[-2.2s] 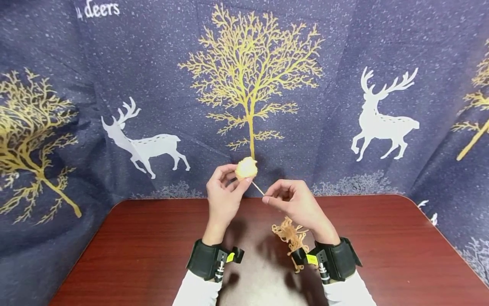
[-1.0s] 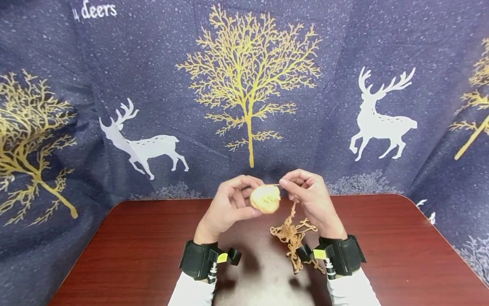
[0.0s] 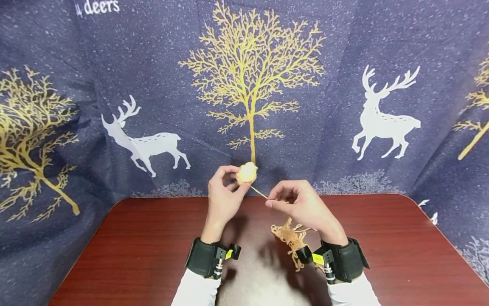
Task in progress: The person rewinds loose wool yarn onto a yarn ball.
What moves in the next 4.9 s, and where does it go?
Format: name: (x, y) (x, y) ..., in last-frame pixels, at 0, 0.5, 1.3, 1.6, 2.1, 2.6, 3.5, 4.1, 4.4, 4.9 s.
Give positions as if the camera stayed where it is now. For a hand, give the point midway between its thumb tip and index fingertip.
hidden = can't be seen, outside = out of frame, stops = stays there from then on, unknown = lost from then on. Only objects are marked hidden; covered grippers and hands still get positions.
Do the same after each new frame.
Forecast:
pale yellow yarn ball: (247, 173) (266, 199) (266, 188) (249, 171) (247, 175) (252, 173) (259, 197) (263, 193) (247, 170) (253, 179)
left hand: (244, 177) (263, 201) (264, 189) (247, 174) (243, 176) (247, 173) (258, 198) (260, 191) (242, 170) (251, 179)
right hand: (268, 204) (288, 182) (276, 190) (270, 195) (273, 192) (274, 192) (279, 187) (276, 186) (266, 195) (267, 194)

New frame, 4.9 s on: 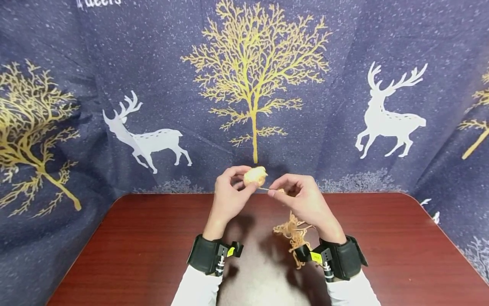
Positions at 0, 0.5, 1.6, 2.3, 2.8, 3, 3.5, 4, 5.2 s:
pale yellow yarn ball: (255, 177) (269, 207) (254, 173) (261, 198) (258, 200) (256, 203) (274, 221) (262, 181) (213, 158)
tangle of loose yellow yarn: (293, 233) (297, 232) (291, 234) (292, 238) (292, 239) (293, 239) (295, 236) (294, 236) (311, 238)
left hand: (253, 177) (268, 206) (250, 172) (262, 197) (260, 201) (259, 205) (272, 219) (256, 180) (210, 158)
right hand: (270, 193) (283, 181) (266, 194) (280, 184) (287, 181) (293, 177) (302, 170) (284, 179) (342, 205)

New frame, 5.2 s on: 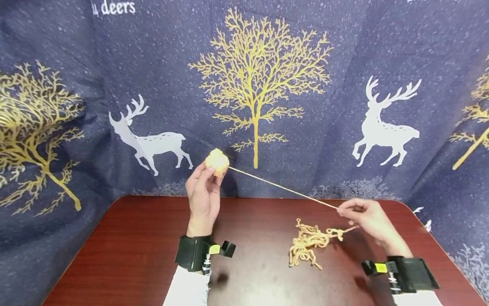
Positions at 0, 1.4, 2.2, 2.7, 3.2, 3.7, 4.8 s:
pale yellow yarn ball: (217, 162) (258, 177) (252, 172) (253, 174) (249, 174) (262, 203) (259, 185)
tangle of loose yellow yarn: (309, 241) (348, 236) (348, 236) (350, 234) (347, 234) (343, 232) (336, 231)
left hand: (214, 162) (253, 176) (247, 172) (250, 175) (248, 175) (262, 201) (252, 184)
right hand: (339, 211) (262, 189) (270, 189) (273, 191) (272, 190) (272, 192) (275, 185)

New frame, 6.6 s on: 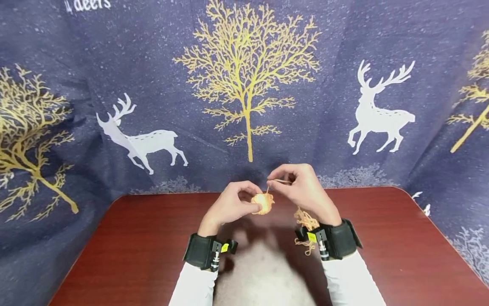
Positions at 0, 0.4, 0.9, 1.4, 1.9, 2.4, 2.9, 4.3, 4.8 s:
pale yellow yarn ball: (262, 203) (264, 206) (248, 168) (253, 179) (268, 205) (253, 173) (261, 202) (265, 204) (255, 183)
tangle of loose yellow yarn: (306, 226) (312, 230) (298, 227) (302, 229) (285, 218) (280, 222) (287, 211) (286, 210) (285, 218)
left hand: (261, 202) (262, 204) (243, 169) (250, 179) (264, 202) (249, 174) (260, 200) (263, 203) (249, 182)
right hand: (268, 183) (265, 166) (258, 186) (263, 189) (266, 176) (261, 192) (265, 176) (266, 179) (261, 189)

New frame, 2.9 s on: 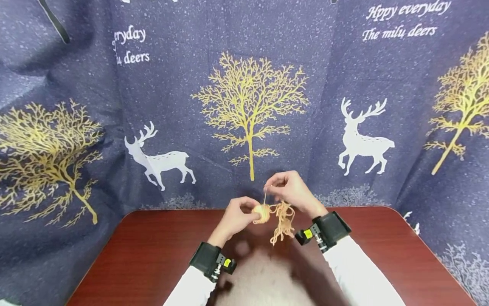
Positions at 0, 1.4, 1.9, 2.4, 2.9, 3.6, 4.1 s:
pale yellow yarn ball: (261, 213) (265, 216) (255, 195) (248, 196) (266, 222) (252, 195) (264, 227)
tangle of loose yellow yarn: (283, 221) (283, 220) (282, 228) (277, 233) (279, 221) (277, 232) (277, 226)
left hand: (260, 212) (263, 214) (251, 195) (247, 196) (262, 220) (249, 196) (261, 225)
right hand: (264, 190) (265, 192) (261, 201) (258, 209) (262, 191) (257, 212) (262, 196)

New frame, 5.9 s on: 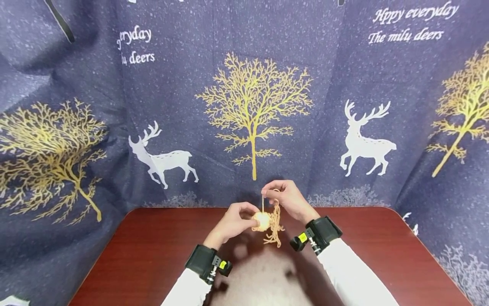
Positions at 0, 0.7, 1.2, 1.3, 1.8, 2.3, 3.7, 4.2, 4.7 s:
pale yellow yarn ball: (261, 221) (254, 199) (266, 216) (266, 213) (257, 195) (267, 219) (259, 212) (262, 212) (250, 194)
tangle of loose yellow yarn: (274, 227) (274, 236) (280, 222) (276, 225) (280, 236) (287, 229) (280, 230) (279, 230) (275, 239)
left hand: (260, 219) (251, 198) (263, 214) (263, 211) (252, 194) (264, 216) (258, 211) (259, 211) (247, 194)
right hand: (262, 193) (260, 208) (265, 196) (264, 198) (264, 210) (266, 204) (264, 205) (264, 202) (258, 215)

